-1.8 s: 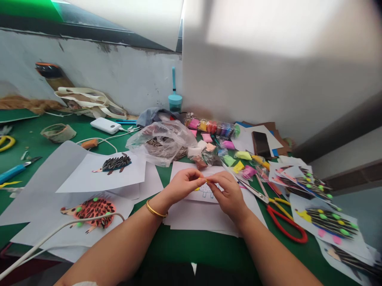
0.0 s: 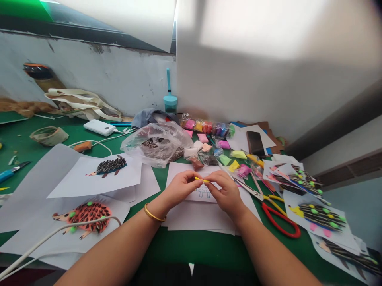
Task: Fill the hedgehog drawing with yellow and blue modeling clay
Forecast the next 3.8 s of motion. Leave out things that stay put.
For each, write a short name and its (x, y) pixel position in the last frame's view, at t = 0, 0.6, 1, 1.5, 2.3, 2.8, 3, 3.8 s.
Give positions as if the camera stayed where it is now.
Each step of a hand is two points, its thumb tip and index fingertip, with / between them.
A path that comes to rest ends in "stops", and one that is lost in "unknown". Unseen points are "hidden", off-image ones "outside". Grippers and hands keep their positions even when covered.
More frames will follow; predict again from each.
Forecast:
small yellow clay piece: (203, 181) (205, 183) (203, 184) (210, 177) (206, 177) (203, 180) stops
yellow clay strip: hidden (196, 181) (195, 181) hidden hidden hidden hidden (174, 174)
left hand: (205, 181)/(203, 183) (205, 182)/(202, 183) (202, 185)/(201, 186) (179, 170)/(182, 170) (195, 174)/(194, 173) (202, 180)/(200, 181) stops
right hand: (206, 183)/(203, 181) (205, 183)/(202, 180) (207, 185)/(203, 186) (212, 178)/(207, 176) (208, 179)/(203, 175) stops

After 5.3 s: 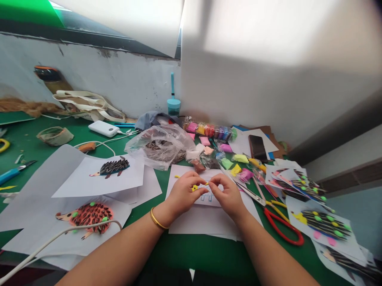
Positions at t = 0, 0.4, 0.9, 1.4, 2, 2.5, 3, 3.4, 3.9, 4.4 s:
small yellow clay piece: (207, 184) (207, 183) (207, 182) (206, 182) (209, 185) (204, 197) stops
left hand: (207, 189)/(207, 185) (205, 184)/(203, 186) (206, 184)/(202, 188) (202, 178)/(206, 185) (205, 195)/(205, 181) (203, 209)/(207, 182) stops
right hand: (209, 183)/(209, 186) (211, 183)/(207, 183) (210, 184)/(206, 186) (210, 183)/(206, 181) (210, 185)/(210, 186) (208, 198)/(205, 199) stops

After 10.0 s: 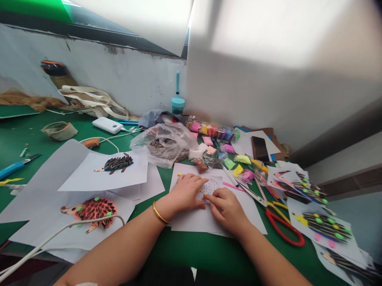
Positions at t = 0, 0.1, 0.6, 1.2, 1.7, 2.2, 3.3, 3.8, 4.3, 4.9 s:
left hand: (205, 207)/(209, 181) (205, 207)/(209, 181) (205, 208)/(209, 181) (205, 208)/(209, 181) (205, 208)/(209, 181) (206, 207)/(209, 181) (205, 207)/(209, 181) (198, 173)/(194, 158) (190, 166)/(191, 168) (179, 176)/(180, 178)
right hand: (211, 203)/(203, 198) (211, 202)/(203, 198) (213, 201)/(205, 195) (213, 201)/(204, 195) (212, 201)/(205, 193) (210, 204)/(203, 200) (212, 203)/(204, 200) (218, 191)/(226, 170) (230, 187)/(236, 170) (221, 192)/(216, 180)

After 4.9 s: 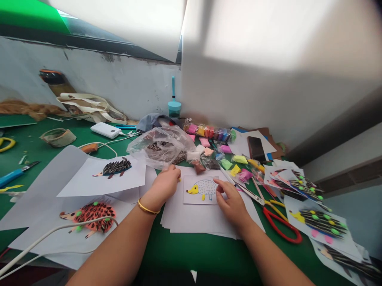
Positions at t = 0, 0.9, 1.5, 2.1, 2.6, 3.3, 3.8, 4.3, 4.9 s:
yellow clay strip: (179, 180) (190, 176) (189, 176) (189, 176) (192, 176) (206, 196) (208, 196) hidden hidden
left hand: (177, 178)/(178, 180) (189, 178)/(192, 174) (189, 178)/(192, 174) (189, 178)/(191, 174) (191, 180)/(195, 175) (207, 196)/(212, 186) (208, 197)/(206, 198) (205, 199)/(205, 199) (205, 203)/(206, 201)
right hand: (218, 192)/(213, 181) (214, 201)/(202, 197) (214, 203)/(202, 200) (213, 202)/(202, 197) (213, 198)/(204, 192) (210, 197)/(209, 197) (211, 198)/(210, 199) (210, 198)/(209, 201) (211, 202)/(209, 203)

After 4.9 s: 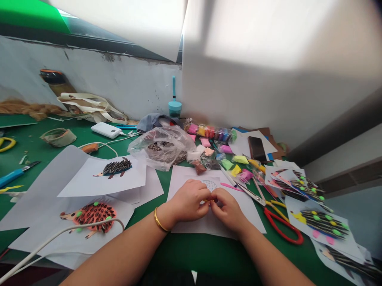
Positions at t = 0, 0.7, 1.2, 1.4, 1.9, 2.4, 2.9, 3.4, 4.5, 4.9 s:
yellow clay strip: hidden (208, 196) (192, 175) (187, 168) (184, 171) (182, 174) stops
tiny yellow clay bit: hidden hidden (207, 194) (208, 195) (213, 192) (213, 193) (213, 194) (216, 194) (213, 187) (213, 188)
left hand: (206, 203)/(207, 202) (209, 196)/(209, 197) (202, 183)/(201, 182) (189, 170)/(189, 168) (185, 171)/(186, 165) (216, 197)/(216, 193) (211, 192)/(215, 190) (218, 196)/(221, 195) (214, 190)/(211, 196) (215, 191)/(212, 196)
right hand: (212, 202)/(210, 203) (212, 198)/(210, 200) (213, 198)/(206, 196) (212, 197)/(207, 196) (214, 193)/(213, 190) (213, 194)/(211, 195) (215, 194)/(210, 193) (217, 192)/(214, 184) (218, 195)/(214, 188) (218, 196)/(214, 189)

